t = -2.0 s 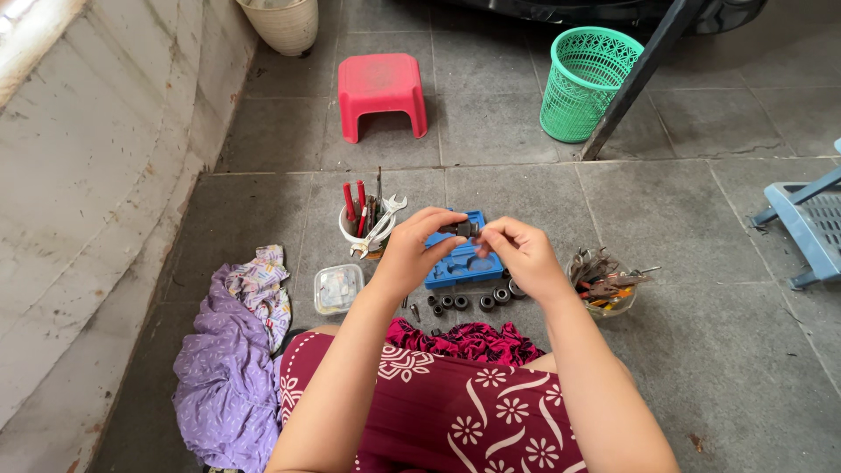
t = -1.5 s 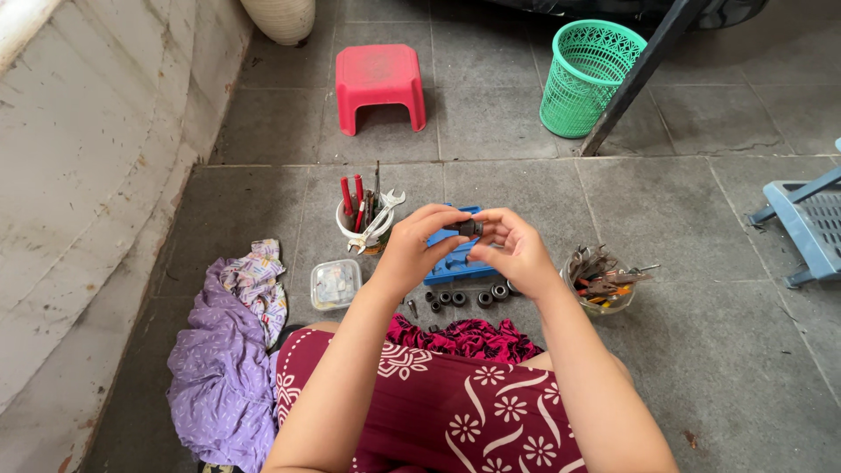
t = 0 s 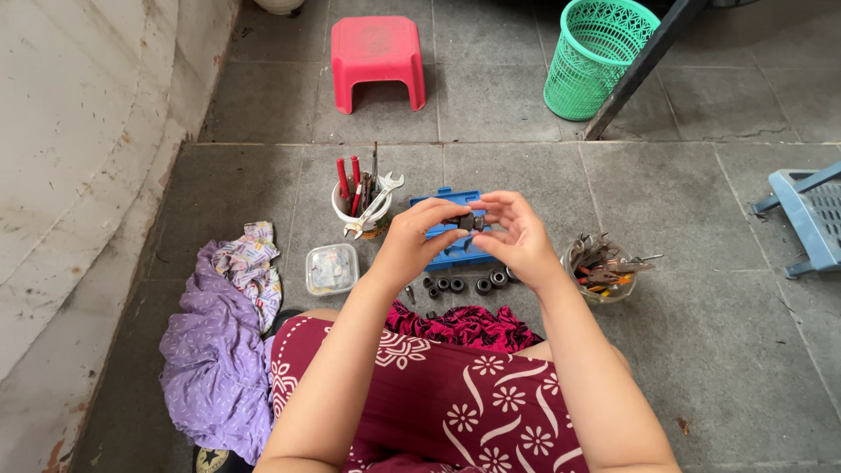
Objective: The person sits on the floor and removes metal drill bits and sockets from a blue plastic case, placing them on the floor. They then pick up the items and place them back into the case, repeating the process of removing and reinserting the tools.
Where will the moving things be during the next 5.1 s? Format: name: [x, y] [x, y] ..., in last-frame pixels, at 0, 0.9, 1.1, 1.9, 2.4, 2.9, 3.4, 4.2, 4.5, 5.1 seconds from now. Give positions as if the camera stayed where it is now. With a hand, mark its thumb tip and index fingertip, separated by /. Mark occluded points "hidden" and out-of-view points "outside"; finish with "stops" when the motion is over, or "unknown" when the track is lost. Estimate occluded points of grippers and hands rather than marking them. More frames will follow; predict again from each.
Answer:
dark metal hole saw arbor: [467, 222] [463, 225] [465, 225] [465, 228] [463, 231] [464, 229] [462, 229] [425, 281] [408, 281] hidden
left hand: [463, 236]/[465, 210] [462, 238]/[464, 212] [461, 239]/[461, 212] [460, 241]/[461, 215] [460, 242]/[461, 216] [459, 242]/[460, 216] [456, 241]/[456, 216] [420, 262]/[428, 270] [404, 266]/[408, 272] [396, 287]/[393, 284]
right hand: [480, 237]/[481, 212] [478, 237]/[479, 216] [481, 239]/[480, 213] [478, 243]/[478, 216] [477, 241]/[477, 217] [476, 241]/[474, 221] [476, 250]/[479, 223] [439, 284]/[441, 276] [499, 245]/[499, 244] [516, 272]/[518, 273]

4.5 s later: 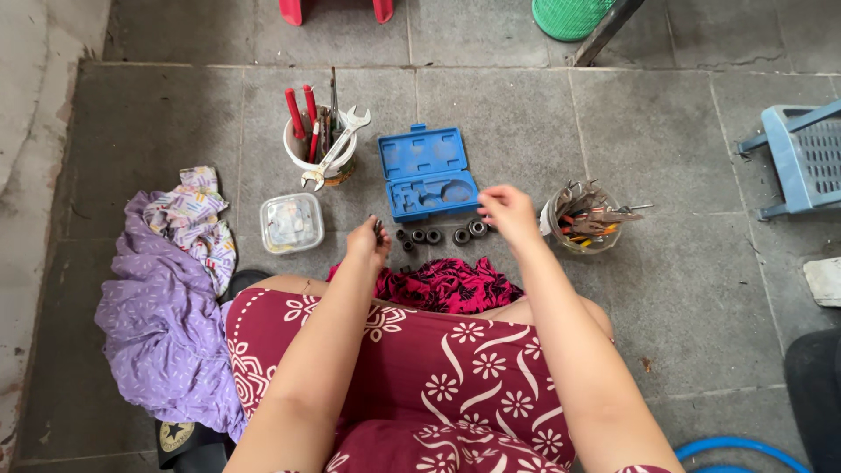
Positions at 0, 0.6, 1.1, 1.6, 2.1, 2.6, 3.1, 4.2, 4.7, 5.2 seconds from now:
dark metal hole saw arbor: [378, 233] hidden hidden hidden hidden hidden hidden [361, 247] stops
left hand: [373, 217]/[378, 223] [365, 238]/[362, 236] [361, 238]/[361, 239] [369, 234]/[362, 236] [397, 220]/[391, 218] [400, 237]/[396, 229] [412, 227]/[413, 214] [415, 240]/[414, 219] stops
right hand: [482, 200]/[481, 197] [495, 222]/[497, 222] [501, 223]/[504, 223] [487, 233]/[489, 225] [479, 254]/[479, 244] [479, 250]/[481, 235] [466, 244]/[470, 219] [493, 196]/[500, 197] [510, 191]/[514, 192] [460, 252]/[465, 252]

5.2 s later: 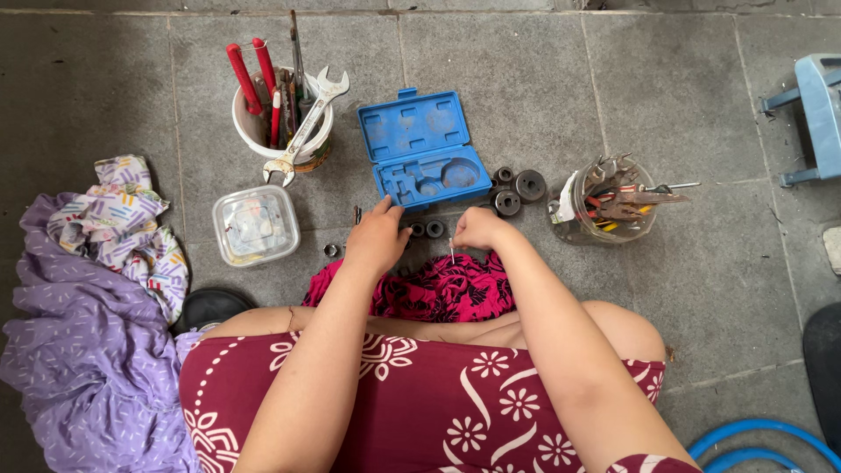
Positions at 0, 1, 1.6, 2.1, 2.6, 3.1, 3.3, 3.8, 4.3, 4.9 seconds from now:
small black hole saw: hidden [496, 178] [462, 182] [459, 182] [457, 184] [456, 183] [456, 183] [456, 183] hidden hidden
medium black hole saw: [505, 175] [505, 175] [505, 175] [505, 175] [505, 175] [504, 171] [503, 170] [477, 166] [462, 176] [456, 182]
left hand: [407, 233]/[399, 210] [411, 232]/[408, 210] [409, 239]/[407, 216] [409, 241]/[405, 217] [410, 245]/[404, 221] stops
right hand: [456, 244]/[460, 242] [493, 184]/[500, 173] [461, 189]/[468, 177] [455, 190]/[461, 176] [461, 183]/[467, 173] [494, 182]/[505, 164] [496, 182]/[507, 164] [472, 177]/[479, 158] [462, 189]/[464, 168] [503, 182]/[506, 175]

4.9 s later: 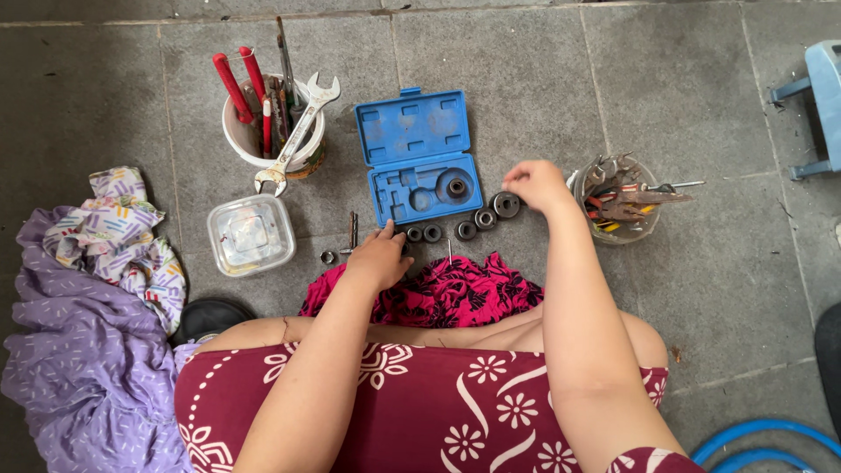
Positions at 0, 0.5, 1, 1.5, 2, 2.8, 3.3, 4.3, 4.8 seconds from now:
medium black hole saw: [465, 230] [462, 231] [460, 234] [471, 187] [458, 188] [457, 190] [457, 190] hidden hidden
medium black hole saw: [485, 218] [485, 218] [485, 218] [485, 218] [485, 218] [479, 222] [475, 194] [459, 190] [459, 190]
right hand: [504, 188]/[507, 181] [465, 243]/[469, 223] [466, 244]/[469, 229] [462, 202]/[474, 180] [461, 203]/[468, 170] [478, 239]/[489, 212] [469, 210]/[484, 187] [509, 214]/[519, 195] [497, 225]/[516, 193]

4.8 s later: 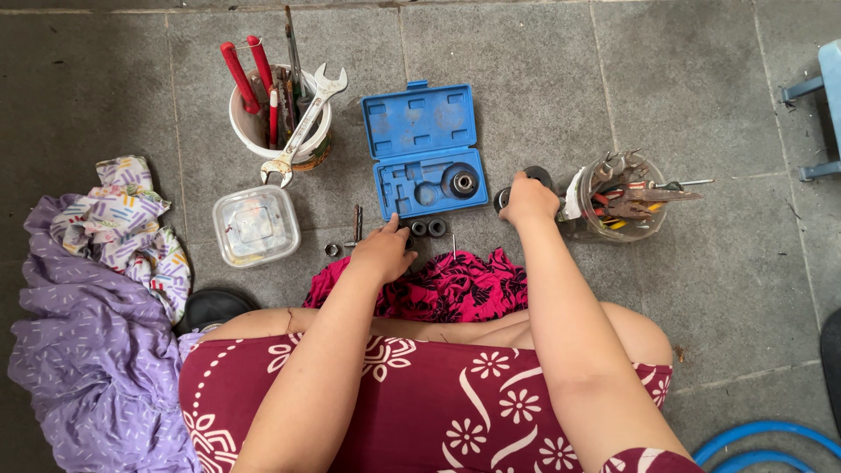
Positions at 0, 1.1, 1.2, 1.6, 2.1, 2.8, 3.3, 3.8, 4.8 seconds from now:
large black hole saw: [505, 200] [461, 180] [461, 182] [459, 181] [459, 182] [459, 182] hidden hidden hidden
largest black hole saw: [536, 180] [536, 180] [536, 180] [536, 180] [529, 181] [495, 163] [460, 180] [457, 182] [451, 185]
left hand: [412, 257]/[405, 228] [411, 257]/[404, 231] [411, 258]/[404, 231] [411, 257]/[404, 231] [411, 258]/[403, 231] [411, 257]/[403, 231] [410, 258]/[403, 234] [410, 259]/[402, 235] [362, 243]/[362, 235]
right hand: [501, 217]/[521, 186] [466, 196]/[478, 172] [470, 194]/[480, 179] [469, 193]/[477, 178] [516, 193]/[541, 162] [485, 186]/[507, 150] [454, 201]/[468, 162] [453, 198]/[470, 171] [410, 247]/[406, 233]

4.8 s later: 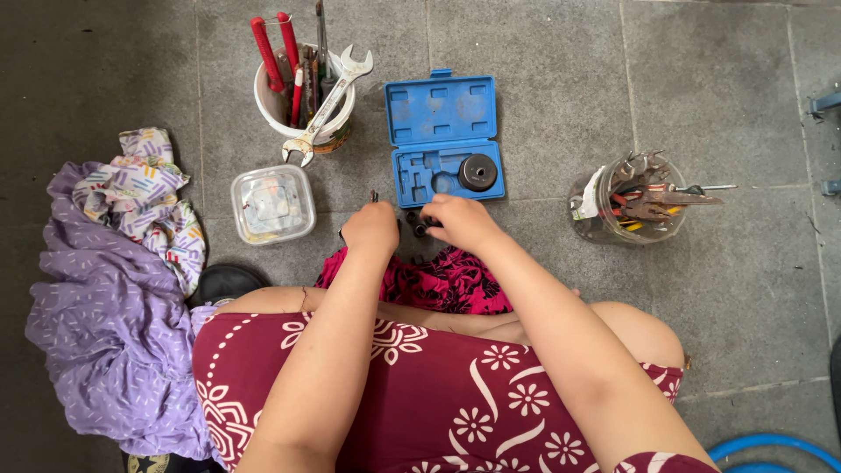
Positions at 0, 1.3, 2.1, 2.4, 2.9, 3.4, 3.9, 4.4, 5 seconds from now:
small black hole saw: [415, 218] [440, 181] [438, 185] [438, 185] hidden hidden hidden hidden hidden
small black hole saw: [419, 231] [419, 231] [419, 231] [420, 233] [433, 189] [447, 188] [445, 186] [437, 184] [437, 184]
right hand: [430, 233]/[427, 219] [443, 186]/[450, 176] [433, 214]/[431, 203] [426, 241]/[419, 224] [428, 203]/[428, 185] [446, 199]/[446, 181] [446, 198]/[446, 180] [444, 213]/[443, 197] [427, 232]/[430, 214]

